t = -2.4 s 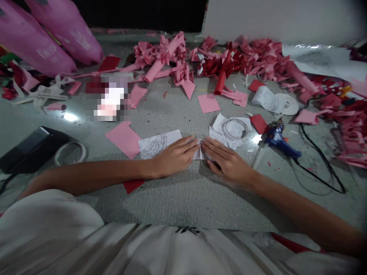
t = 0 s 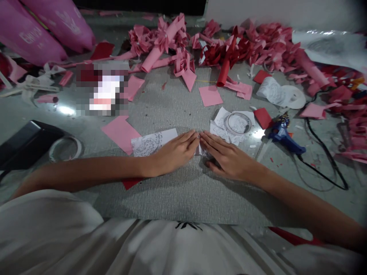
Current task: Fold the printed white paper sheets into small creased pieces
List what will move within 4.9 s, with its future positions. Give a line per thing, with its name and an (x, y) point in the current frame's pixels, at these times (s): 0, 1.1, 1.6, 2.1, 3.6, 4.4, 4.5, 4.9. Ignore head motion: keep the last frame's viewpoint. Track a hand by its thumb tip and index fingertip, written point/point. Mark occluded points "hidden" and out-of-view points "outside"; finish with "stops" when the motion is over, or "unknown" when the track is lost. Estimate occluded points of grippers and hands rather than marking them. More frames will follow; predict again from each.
small white paper piece: (204, 148) (205, 143) (206, 140) (211, 141) (213, 144) (213, 145) stops
small white paper piece: (196, 148) (196, 146) (196, 144) (191, 139) (200, 142) (201, 146) (202, 148) hidden
left hand: (193, 149)/(200, 139) (195, 150)/(199, 141) (195, 149)/(201, 139) (191, 150)/(196, 146) (204, 159)/(208, 159) (202, 159)/(207, 158) (203, 160)/(208, 159) (198, 153)/(203, 154)
right hand: (208, 162)/(198, 140) (207, 162)/(199, 143) (210, 161)/(201, 144) (209, 162)/(203, 148) (208, 157)/(203, 156) (210, 158)/(205, 160) (210, 159)/(205, 161) (220, 145)/(212, 143)

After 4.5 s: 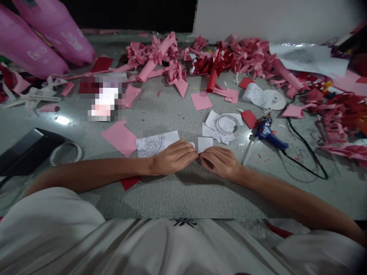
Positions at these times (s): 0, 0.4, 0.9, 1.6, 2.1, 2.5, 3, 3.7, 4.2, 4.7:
small white paper piece: (205, 144) (204, 146) (206, 152) (207, 151) (209, 154) (206, 160) (203, 164) (207, 156) (203, 146) (205, 152)
small white paper piece: (192, 144) hidden hidden (180, 165) stops
left hand: (196, 158)/(201, 157) (191, 152)/(196, 153) (194, 153)/(193, 154) (197, 153)/(196, 156) (193, 150)/(197, 150) (194, 151)/(197, 152) (190, 156)/(192, 156) (189, 148)/(188, 150) (192, 147)/(185, 153) (197, 158)/(201, 159)
right hand: (203, 158)/(198, 159) (211, 144)/(203, 142) (206, 147)/(201, 137) (213, 141)/(215, 138) (207, 144)/(211, 136) (201, 152)/(203, 145) (200, 154)/(200, 150) (206, 146)/(207, 144) (210, 143)/(212, 145) (213, 144)/(205, 146)

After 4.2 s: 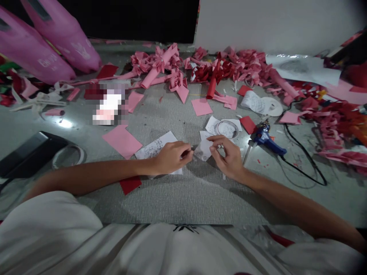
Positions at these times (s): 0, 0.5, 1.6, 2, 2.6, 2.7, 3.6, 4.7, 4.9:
large printed white paper sheet: (156, 147) (156, 147) (156, 147) (152, 149) (154, 176) (155, 176) (158, 172) (187, 159) (190, 157)
small white paper piece: (204, 150) (205, 157) (200, 147) (209, 137) (210, 137) (210, 134) hidden hidden hidden
small white paper piece: (177, 170) (177, 170) (177, 170) (175, 165) (182, 166) (190, 162) hidden hidden hidden
thin white tape ring: (227, 129) (227, 129) (227, 129) (227, 129) (231, 130) (230, 130) (215, 131) (218, 128) (218, 128)
left hand: (192, 152)/(185, 157) (197, 162)/(201, 163) (194, 151)/(198, 141) (181, 163)/(185, 146) (186, 155)/(180, 154) (194, 149)/(190, 149) (182, 142)/(177, 144) (185, 154)/(188, 145) (186, 157)/(190, 143)
right hand: (210, 148)/(212, 150) (213, 149)/(206, 150) (207, 150)/(202, 145) (214, 143)/(210, 134) (223, 138)/(218, 129) (225, 137)/(223, 134) (219, 144)/(211, 138) (195, 164)/(193, 140) (197, 160)/(194, 141)

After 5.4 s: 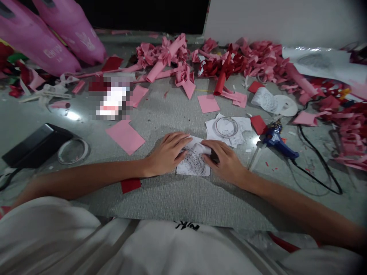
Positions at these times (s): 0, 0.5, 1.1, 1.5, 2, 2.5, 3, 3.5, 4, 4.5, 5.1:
large printed white paper sheet: (194, 159) (190, 158) (193, 158) (193, 156) (194, 151) (190, 142) (189, 143) (191, 144) (192, 146) (192, 147) (194, 152)
left hand: (187, 151)/(194, 140) (184, 150)/(193, 141) (192, 164)/(197, 144) (191, 158)/(194, 145) (189, 152)/(191, 141) (185, 138)/(184, 131) (186, 138)/(184, 131) (188, 144)/(186, 133) (190, 145)/(186, 132) (188, 142)/(186, 133) (191, 149)/(191, 138)
right hand: (204, 155)/(201, 143) (203, 154)/(199, 138) (206, 153)/(201, 137) (204, 155)/(202, 138) (214, 152)/(216, 138) (211, 152)/(207, 139) (209, 153)/(202, 142) (206, 158)/(210, 134) (206, 156)/(206, 140) (209, 155)/(211, 135) (206, 154)/(207, 142)

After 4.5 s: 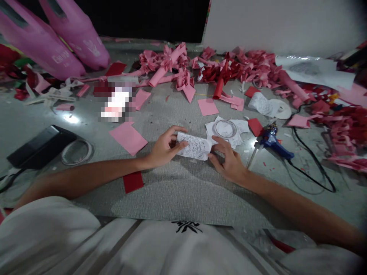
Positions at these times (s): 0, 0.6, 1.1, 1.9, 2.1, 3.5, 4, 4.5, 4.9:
large printed white paper sheet: (194, 147) (196, 151) (200, 151) (200, 151) (201, 155) (211, 153) (201, 168) (201, 158) (202, 162)
left hand: (190, 143)/(187, 134) (193, 149)/(192, 139) (195, 152)/(195, 144) (194, 151)/(197, 141) (194, 155)/(198, 144) (194, 143)/(189, 153) (199, 160)/(184, 166) (197, 152)/(182, 161) (196, 156)/(181, 164)
right hand: (209, 155)/(212, 136) (207, 154)/(208, 143) (204, 148)/(206, 146) (204, 150)/(207, 146) (203, 151)/(202, 153) (216, 137)/(220, 147) (200, 158)/(198, 162) (204, 151)/(206, 158) (210, 146)/(210, 151)

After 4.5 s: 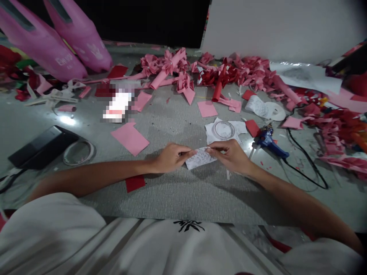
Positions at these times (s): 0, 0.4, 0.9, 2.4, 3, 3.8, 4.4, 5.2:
large printed white paper sheet: (201, 157) (202, 161) (218, 138) (201, 160) (196, 156) (196, 157) (195, 158) (195, 155)
left hand: (197, 151)/(183, 161) (197, 155)/(182, 163) (193, 148)/(191, 158) (191, 159)/(201, 152) (187, 156)/(196, 149) stops
right hand: (205, 151)/(206, 158) (210, 146)/(210, 151) (229, 129)/(226, 135) (212, 147)/(207, 146) (205, 171)/(197, 147) (203, 171)/(198, 145) (201, 170)/(196, 145) (204, 167)/(197, 150)

